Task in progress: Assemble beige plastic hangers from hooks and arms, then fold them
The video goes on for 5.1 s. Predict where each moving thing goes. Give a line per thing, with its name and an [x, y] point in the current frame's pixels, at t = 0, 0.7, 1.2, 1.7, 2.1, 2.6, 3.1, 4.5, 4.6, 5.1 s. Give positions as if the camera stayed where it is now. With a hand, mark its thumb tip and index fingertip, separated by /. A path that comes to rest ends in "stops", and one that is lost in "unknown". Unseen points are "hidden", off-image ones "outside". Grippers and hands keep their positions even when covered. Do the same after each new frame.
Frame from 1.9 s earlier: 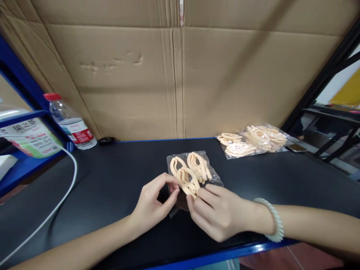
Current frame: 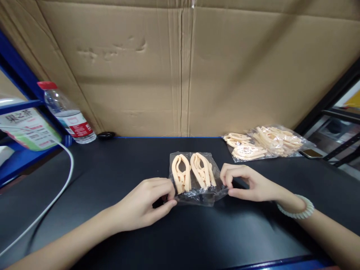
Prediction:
clear plastic bag: [196, 180] [196, 178] [195, 179] [196, 177] [198, 182] [210, 185] [204, 187] [205, 188] [205, 188] [212, 191]
folded beige plastic hanger: [181, 173] [182, 174] [182, 174] [184, 173] [190, 181] [206, 187] [219, 190] [218, 190] [218, 190] [226, 194]
folded beige plastic hanger: [202, 170] [203, 169] [202, 170] [203, 167] [204, 167] [207, 168] [195, 176] [193, 188] [192, 188] [199, 188]
left hand: [174, 200]/[170, 207] [172, 191]/[172, 195] [173, 190]/[174, 195] [175, 194]/[178, 200] [184, 215]/[201, 216] [186, 207]/[201, 186] [193, 245]/[213, 220] [185, 202]/[190, 183] [181, 188]/[180, 175] [207, 237]/[218, 202]
right hand: [227, 193]/[235, 193] [223, 182]/[228, 187] [225, 182]/[225, 182] [222, 176]/[227, 174] [228, 163]/[227, 164] [220, 189]/[218, 176] [233, 174]/[220, 168] [227, 171]/[234, 179] [227, 170]/[238, 182] outside

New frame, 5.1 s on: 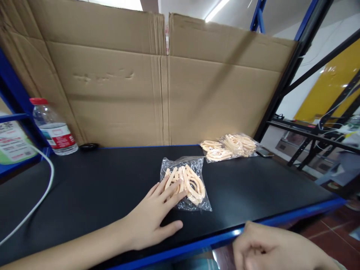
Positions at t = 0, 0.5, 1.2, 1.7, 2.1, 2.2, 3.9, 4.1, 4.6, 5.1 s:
clear plastic bag: [183, 184] [214, 226] [219, 224] [209, 196] [208, 180] [209, 176] [215, 143] stops
folded beige plastic hanger: [194, 185] [229, 237] [235, 267] [221, 224] [220, 199] [220, 193] [221, 158] [221, 156] [225, 151] [219, 150]
folded beige plastic hanger: [174, 184] [198, 220] [201, 221] [197, 197] [198, 178] [198, 175] [209, 145] [208, 145] hidden hidden
left hand: [178, 222]/[188, 191] outside/[217, 238] [188, 245]/[223, 236] [189, 218]/[208, 206] [192, 196]/[210, 188] [194, 192]/[210, 185] [221, 174]/[224, 155] [222, 168]/[223, 154] [222, 154]/[220, 150] [217, 161]/[218, 156]
right hand: [240, 263]/outside [241, 228]/[212, 247] [225, 231]/[212, 238] [214, 202]/[206, 209] [212, 183]/[209, 190] [213, 180]/[209, 187] [220, 144]/[219, 144] [221, 145]/[220, 146] [231, 146]/[231, 139] [224, 157]/[222, 156]

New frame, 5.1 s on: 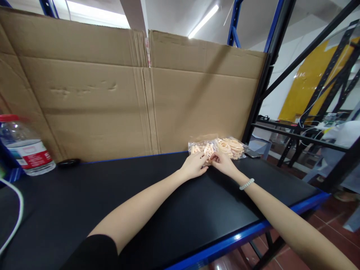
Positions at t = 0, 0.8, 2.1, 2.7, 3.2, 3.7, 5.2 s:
clear plastic bag: [203, 151] [203, 155] [201, 152] [184, 159] [155, 184] [158, 187] [153, 195]
folded beige plastic hanger: [209, 156] [210, 168] [208, 170] [186, 183] [146, 212] [140, 218] [84, 250]
folded beige plastic hanger: hidden [197, 157] [197, 155] [177, 163] [145, 186] [149, 184] [142, 189]
folded beige plastic hanger: hidden hidden hidden [189, 165] [156, 196] [155, 197] [149, 207]
left hand: [207, 168]/[208, 163] [182, 202]/[187, 199] [198, 152]/[196, 153] [180, 161]/[180, 162] [144, 187]/[147, 181] [132, 221]/[135, 215] [68, 244]/[80, 251]
right hand: [214, 163]/[211, 162] [220, 158]/[218, 156] [211, 160]/[211, 163] [190, 173]/[192, 173] [164, 185]/[172, 204] [183, 165]/[179, 168] [182, 178]/[173, 186]

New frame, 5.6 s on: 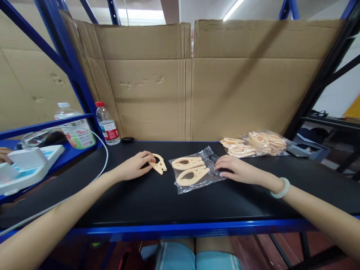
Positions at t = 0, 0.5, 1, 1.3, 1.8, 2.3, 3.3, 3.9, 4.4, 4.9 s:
folded beige plastic hanger: [158, 164] [173, 154] stops
folded beige plastic hanger: [187, 163] [189, 166] [187, 165] [187, 165] [190, 166] [194, 168] [181, 150] [184, 147] stops
folded beige plastic hanger: hidden hidden hidden hidden hidden hidden [191, 167] [191, 167] [191, 167] [200, 160]
folded beige plastic hanger: [192, 176] [188, 180] [186, 182] stops
left hand: [152, 166]/[154, 165] [160, 158]/[167, 151] [179, 176]/[184, 157] [180, 178]/[184, 159] [181, 180]/[186, 161] stops
right hand: [220, 174]/[214, 172] [219, 182]/[210, 179] [205, 181]/[190, 169] [191, 190]/[181, 165] [197, 189]/[186, 168] [211, 179]/[204, 175] [190, 146]/[188, 148] [215, 173]/[204, 170] [197, 174]/[193, 165] [208, 155]/[206, 151]

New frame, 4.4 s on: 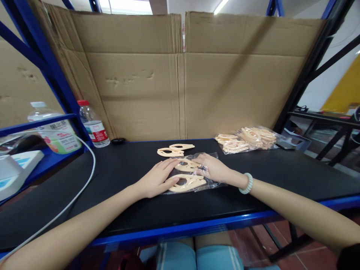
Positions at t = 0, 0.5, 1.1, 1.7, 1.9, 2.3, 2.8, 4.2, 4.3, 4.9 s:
clear plastic bag: [195, 173] [193, 172] [193, 174] [191, 174] [191, 179] [187, 176] [189, 182] [192, 173] [193, 171] [187, 154]
folded beige plastic hanger: [188, 165] [197, 158] [199, 140] [196, 146] stops
folded beige plastic hanger: [187, 182] [187, 182] [187, 182] [187, 182] [187, 182] [187, 182] [187, 182] [185, 167] [185, 167] [214, 128]
left hand: [178, 178]/[182, 162] [177, 178]/[180, 161] [177, 178]/[182, 159] [174, 168]/[176, 154] [171, 162]/[172, 152] [169, 163]/[166, 154] [169, 163]/[166, 155] [167, 152]/[172, 158] [168, 152]/[173, 159] [162, 154]/[163, 152]
right hand: [194, 172]/[190, 164] [205, 152]/[202, 149] [204, 136]/[204, 136] [205, 141]/[204, 140] [215, 147]/[212, 150] [215, 163]/[201, 162] [202, 180]/[186, 177] [201, 165]/[197, 156] [201, 165]/[196, 156] [229, 126]/[228, 122]

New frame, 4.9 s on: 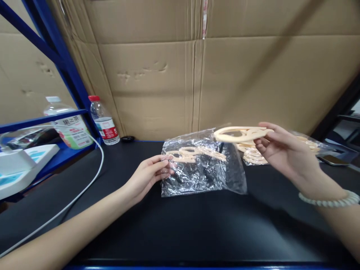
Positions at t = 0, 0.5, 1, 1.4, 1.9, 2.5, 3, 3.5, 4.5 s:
clear plastic bag: [201, 164] [192, 171] [191, 164] [189, 162] [186, 160] [156, 131] [141, 150] [136, 157] [148, 145]
folded beige plastic hanger: [242, 134] [222, 144] [210, 154] [209, 156] [209, 158] [209, 162] stops
left hand: [171, 161]/[173, 158] [166, 161]/[169, 156] [163, 159]/[164, 154] [160, 160]/[161, 154] [158, 166]/[159, 158] [137, 144]/[132, 139] [139, 167]/[149, 160] [160, 173]/[158, 163] [121, 144]/[120, 145]
right hand: [264, 133]/[261, 127] [237, 145]/[237, 141] [222, 158]/[224, 153] [223, 164]/[222, 161] [224, 165]/[222, 162] [222, 166]/[220, 164] [223, 167]/[221, 167] stops

